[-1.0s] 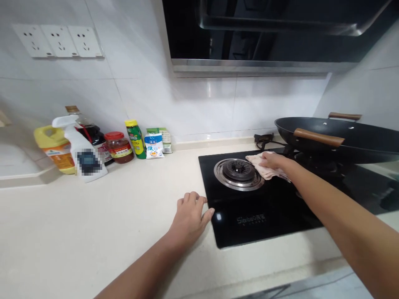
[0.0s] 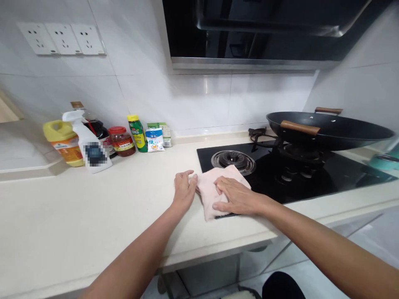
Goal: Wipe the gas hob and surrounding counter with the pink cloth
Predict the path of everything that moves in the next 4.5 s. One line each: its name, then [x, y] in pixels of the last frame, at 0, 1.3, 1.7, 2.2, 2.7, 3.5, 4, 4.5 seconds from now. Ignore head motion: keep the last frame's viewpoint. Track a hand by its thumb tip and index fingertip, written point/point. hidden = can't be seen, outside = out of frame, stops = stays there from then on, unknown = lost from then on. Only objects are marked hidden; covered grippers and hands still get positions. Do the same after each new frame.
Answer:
pink cloth: [219, 191] [263, 203] [271, 210] [283, 224] [137, 262] [262, 239] [233, 255] [66, 288]
left hand: [194, 177]/[193, 173] [204, 182]/[204, 178] [297, 220]/[279, 190] [307, 251]/[308, 226] [148, 277]/[141, 243] [268, 253]/[267, 234] [225, 266]/[232, 247] outside/[64, 274]
right hand: [214, 206]/[221, 196] [257, 217]/[253, 202] [311, 182]/[304, 188] [302, 186]/[300, 186] [299, 190]/[299, 186] [303, 193]/[299, 188] stops

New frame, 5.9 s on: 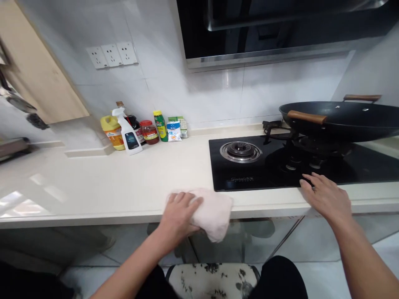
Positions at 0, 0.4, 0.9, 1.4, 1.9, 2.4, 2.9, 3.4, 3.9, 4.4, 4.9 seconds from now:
pink cloth: [203, 212] [148, 215] [146, 213] [176, 156] [199, 151] [192, 211] [164, 170] [201, 175] [202, 185] [245, 184] [247, 198]
left hand: [207, 225]/[208, 200] [145, 220]/[145, 196] [145, 212]/[143, 197] [184, 152]/[175, 150] [207, 149]/[203, 148] [197, 212]/[200, 195] [172, 166]/[165, 162] [210, 175]/[207, 168] [200, 174]/[202, 174] [266, 197]/[257, 180] [224, 195]/[226, 178]
right hand: [300, 181]/[302, 176] [296, 183]/[295, 179] [260, 191]/[257, 186] [259, 193]/[256, 186] [260, 190]/[258, 185] [263, 196]/[259, 187] [266, 203]/[261, 195] [266, 205]/[260, 196] [264, 205]/[259, 195] [269, 207]/[264, 200] [230, 201]/[228, 180]

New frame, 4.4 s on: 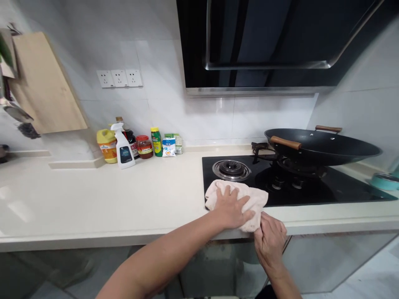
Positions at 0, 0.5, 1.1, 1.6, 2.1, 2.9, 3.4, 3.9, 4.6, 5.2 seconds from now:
pink cloth: [237, 203] [239, 217] [275, 207] [303, 208] [332, 209] [221, 224] [322, 217] [386, 223] [254, 223] [211, 238]
left hand: [257, 217]/[249, 199] [217, 214]/[219, 197] [203, 214]/[201, 203] [205, 216]/[202, 205] [209, 216]/[204, 204] [196, 203]/[199, 200] [200, 207]/[202, 203] [203, 206]/[203, 201] [203, 207]/[203, 201] [213, 240]/[210, 218]
right hand: [260, 227]/[255, 221] [223, 221]/[221, 199] [258, 197]/[259, 190] unknown

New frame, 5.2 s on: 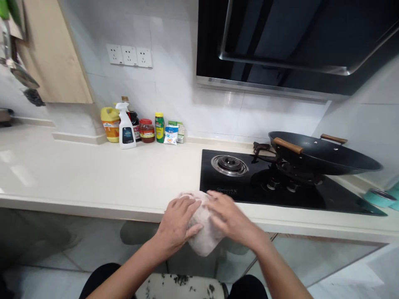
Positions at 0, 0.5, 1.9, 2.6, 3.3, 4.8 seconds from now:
pink cloth: [201, 222] [238, 219] [81, 214] [211, 223] [141, 222] [144, 205]
left hand: [202, 224]/[202, 204] [247, 226]/[250, 214] [91, 219]/[96, 199] [219, 222]/[219, 215] [152, 216]/[154, 197] [156, 193]/[156, 184]
right hand: [216, 215]/[206, 200] [256, 193]/[255, 190] [255, 195]/[255, 191] [255, 195]/[255, 191] [255, 195]/[254, 191] [250, 195]/[247, 191]

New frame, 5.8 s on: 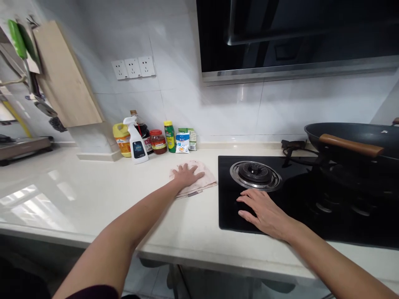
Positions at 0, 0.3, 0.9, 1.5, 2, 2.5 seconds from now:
pink cloth: [194, 179] [203, 170] [197, 226] [231, 206] [224, 167] [252, 155]
left hand: [204, 173]/[197, 167] [211, 165]/[207, 160] [211, 217]/[215, 205] [240, 198]/[239, 188] [233, 160]/[230, 156] [261, 157]/[259, 150]
right hand: [241, 212]/[237, 204] [241, 210]/[237, 202] [245, 206]/[240, 202] [259, 188]/[258, 197] [239, 211]/[244, 213] [238, 214]/[243, 210]

